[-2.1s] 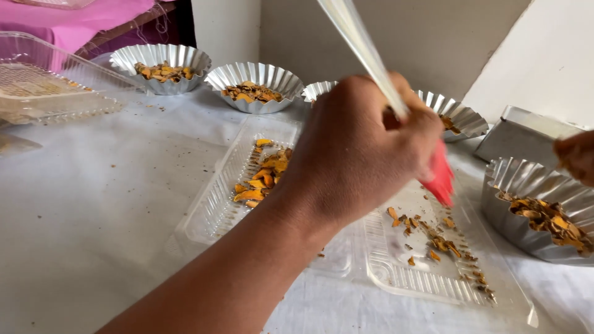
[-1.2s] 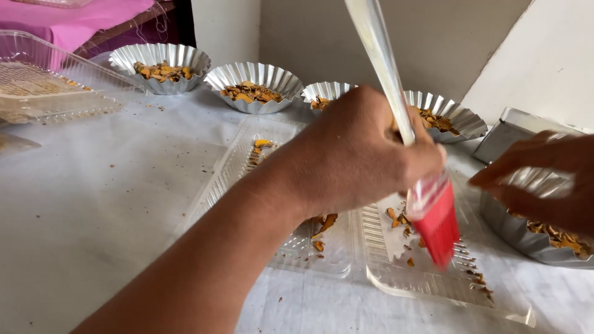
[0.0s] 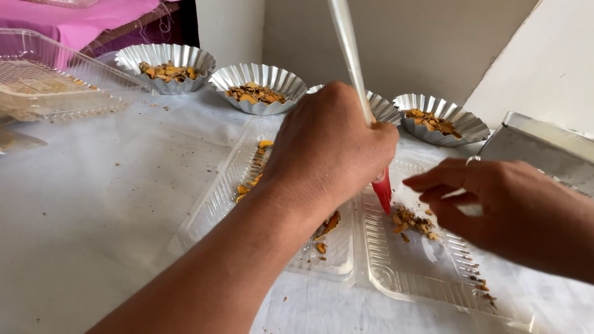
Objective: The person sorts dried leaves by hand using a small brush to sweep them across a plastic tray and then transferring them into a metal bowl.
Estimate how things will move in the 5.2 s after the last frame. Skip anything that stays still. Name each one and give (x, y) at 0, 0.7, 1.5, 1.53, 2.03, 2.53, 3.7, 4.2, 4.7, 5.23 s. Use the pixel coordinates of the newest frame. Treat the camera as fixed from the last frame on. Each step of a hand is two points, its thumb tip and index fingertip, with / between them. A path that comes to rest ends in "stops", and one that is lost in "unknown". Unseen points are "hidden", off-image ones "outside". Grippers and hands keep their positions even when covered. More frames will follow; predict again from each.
red silicone brush with clear handle: (365, 109) (358, 98) (358, 92) (358, 92) (357, 94) (360, 93) (377, 82) (406, 125) (355, 99) (356, 99)
left hand: (372, 135)/(347, 152) (353, 135)/(338, 147) (354, 137)/(344, 147) (354, 137)/(344, 147) (351, 142)/(339, 152) (353, 143)/(340, 154) (400, 99)/(413, 140) (418, 164)/(392, 193) (363, 119)/(332, 123) (362, 123)/(336, 131)
right hand: (440, 206)/(409, 188) (461, 186)/(418, 176) (406, 232)/(405, 237) (409, 230)/(407, 232) (430, 237)/(392, 218) (414, 233)/(403, 235) (553, 126)/(535, 120) (571, 179)/(556, 169) (415, 218)/(419, 197) (415, 226)/(408, 231)

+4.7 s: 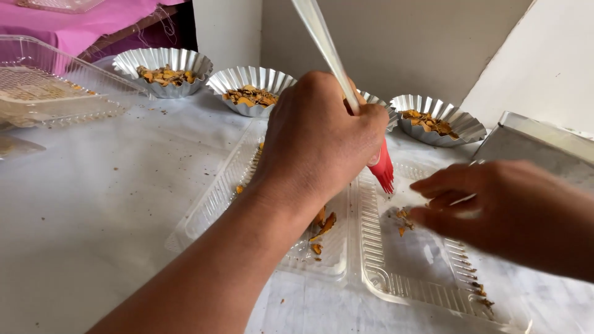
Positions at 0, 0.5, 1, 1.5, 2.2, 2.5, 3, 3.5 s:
red silicone brush with clear handle: (351, 100) (351, 101) (363, 74) (298, 46) (282, 28) (268, 22) (279, 31) (285, 37)
clear plastic clamshell tray: (354, 221) (354, 221) (354, 221) (354, 221) (366, 216) (322, 227) stops
left hand: (359, 120)/(328, 124) (358, 123)/(332, 132) (389, 94)/(389, 123) (322, 54)/(295, 83) (304, 33)/(276, 56) (293, 31)/(255, 43) (296, 46)/(281, 73) (300, 54)/(308, 88)
right hand: (412, 217)/(417, 197) (413, 225)/(406, 230) (484, 135)/(502, 136) unknown

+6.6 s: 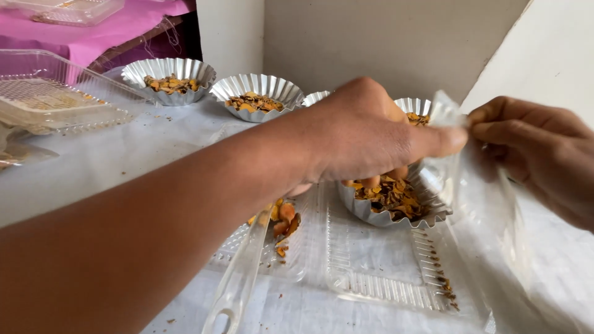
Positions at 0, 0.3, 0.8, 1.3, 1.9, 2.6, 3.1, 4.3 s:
small clear plastic bag: (478, 181) (449, 170) (459, 162) (511, 141) (491, 157) (484, 170) (483, 171) (522, 157)
left hand: (444, 123)/(373, 133) (427, 152)/(400, 170) (427, 154)/(408, 172) (421, 154)/(409, 156) (413, 249)/(383, 246) (379, 222)/(371, 202) (373, 191)/(374, 189) (408, 96)/(437, 99)
right hand: (492, 129)/(473, 123) (410, 238)/(444, 82) (425, 219)/(464, 72) (470, 189)/(480, 83) (470, 201)/(465, 125) (469, 221)/(450, 145) (465, 222)/(448, 151) (493, 179)/(499, 93)

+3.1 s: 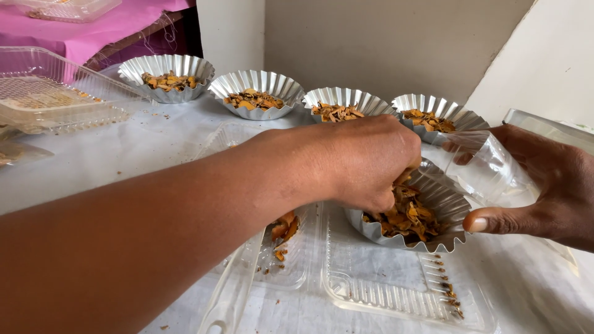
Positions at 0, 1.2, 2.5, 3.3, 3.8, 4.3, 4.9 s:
small clear plastic bag: (490, 172) (531, 158) (497, 172) (490, 178) (493, 172) (502, 160) (501, 167)
left hand: (376, 192)/(377, 189) (413, 94)/(443, 97) (390, 209)/(394, 198) (454, 166)/(441, 130) (430, 133)/(458, 114) (450, 124)/(415, 135) (393, 219)/(387, 206)
right hand: (471, 224)/(453, 151) (501, 180)/(508, 91) (470, 217)/(460, 137) (458, 229)/(450, 133) (462, 212)/(460, 129) (469, 208)/(468, 122) (469, 209)/(462, 131)

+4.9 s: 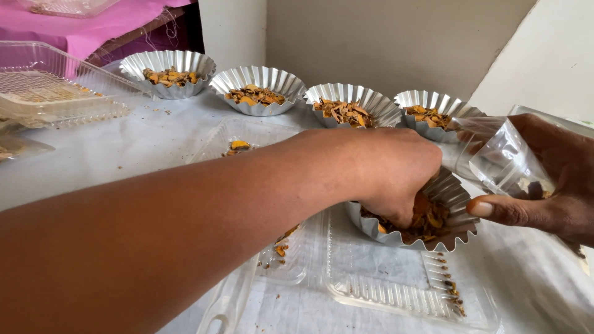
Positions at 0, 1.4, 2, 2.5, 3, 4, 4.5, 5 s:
small clear plastic bag: (509, 165) (496, 170) (502, 164) (516, 160) (505, 163) (505, 165) (505, 168) (493, 172)
left hand: (398, 217)/(392, 203) (449, 132)/(472, 119) (493, 100)/(438, 136) (486, 143)/(468, 134) (498, 124)/(411, 147) (401, 222)/(387, 202) (397, 182)/(410, 182) (432, 138)/(429, 119)
right hand: (475, 207)/(469, 128) (465, 217)/(463, 133) (471, 205)/(468, 133) (484, 198)/(476, 117) (481, 210)/(466, 121) (478, 209)/(467, 135) (479, 212)/(468, 134) (461, 223)/(458, 130)

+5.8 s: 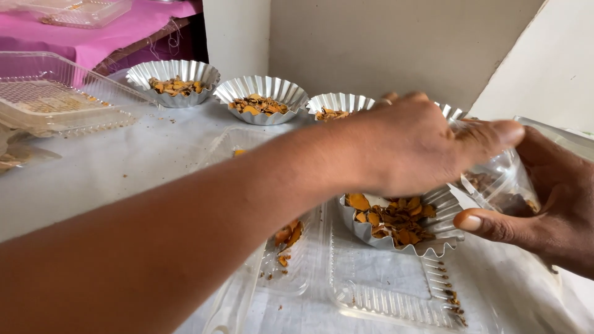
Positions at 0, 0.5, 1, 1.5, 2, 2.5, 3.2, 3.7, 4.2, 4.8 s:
small clear plastic bag: (501, 181) (526, 151) (511, 165) (501, 172) (500, 180) (501, 165) (497, 172) (512, 169) (517, 165) (527, 181)
left hand: (526, 121)/(421, 193) (415, 238)/(387, 216) (397, 215)/(396, 213) (410, 124)/(421, 133) (448, 136)/(453, 152) (383, 250)/(399, 201) (402, 195)/(397, 198) (471, 113)/(467, 130) (480, 124)/(435, 138) (570, 108)/(563, 125)
right hand: (463, 221)/(457, 134) (493, 180)/(499, 109) (475, 197)/(480, 124) (471, 219)/(459, 132) (459, 222)/(462, 151) (469, 201)/(471, 126) (466, 215)/(462, 138) (471, 195)/(482, 152) (481, 202)/(481, 118) (480, 210)/(480, 116)

